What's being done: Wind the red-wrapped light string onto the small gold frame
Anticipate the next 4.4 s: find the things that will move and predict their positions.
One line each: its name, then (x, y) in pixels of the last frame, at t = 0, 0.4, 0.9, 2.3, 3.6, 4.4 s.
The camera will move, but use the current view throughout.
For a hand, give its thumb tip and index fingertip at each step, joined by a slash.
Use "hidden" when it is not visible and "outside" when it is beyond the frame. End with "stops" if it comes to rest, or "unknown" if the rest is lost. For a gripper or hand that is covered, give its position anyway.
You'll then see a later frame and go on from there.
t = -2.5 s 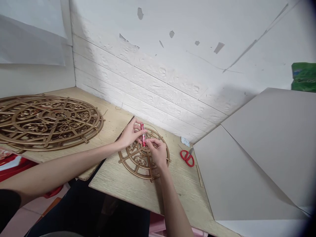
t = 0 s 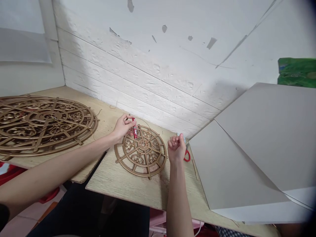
red-wrapped light string: (135, 128) (136, 131) (135, 130) (138, 133) stops
left hand: (139, 122)/(133, 119) (141, 124)/(135, 121) (138, 124)/(134, 121) (138, 126)/(134, 125) stops
right hand: (181, 133)/(177, 140) (167, 135)/(168, 131) (165, 134)/(167, 133) (142, 140)/(142, 141) (145, 140)/(145, 141) (144, 139)/(144, 137)

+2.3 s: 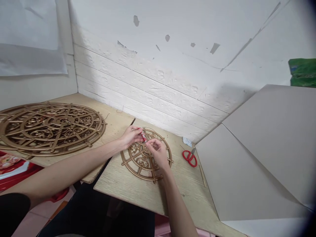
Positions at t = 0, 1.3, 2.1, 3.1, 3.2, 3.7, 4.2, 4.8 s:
right hand: (147, 143)/(147, 145) (149, 143)/(149, 144) (149, 143)/(149, 141) (148, 143)/(148, 141) (149, 143)/(149, 140) (149, 143)/(148, 141) (148, 143)/(148, 141) (156, 140)/(155, 140)

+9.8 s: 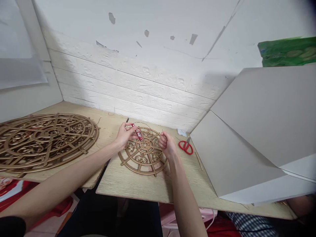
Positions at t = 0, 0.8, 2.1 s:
right hand: (162, 132)/(163, 136) (160, 133)/(160, 136) (158, 134)/(156, 130)

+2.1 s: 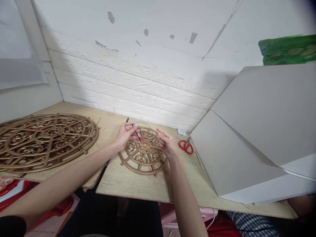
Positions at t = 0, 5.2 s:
right hand: (158, 134)/(156, 129) (192, 131)/(200, 111)

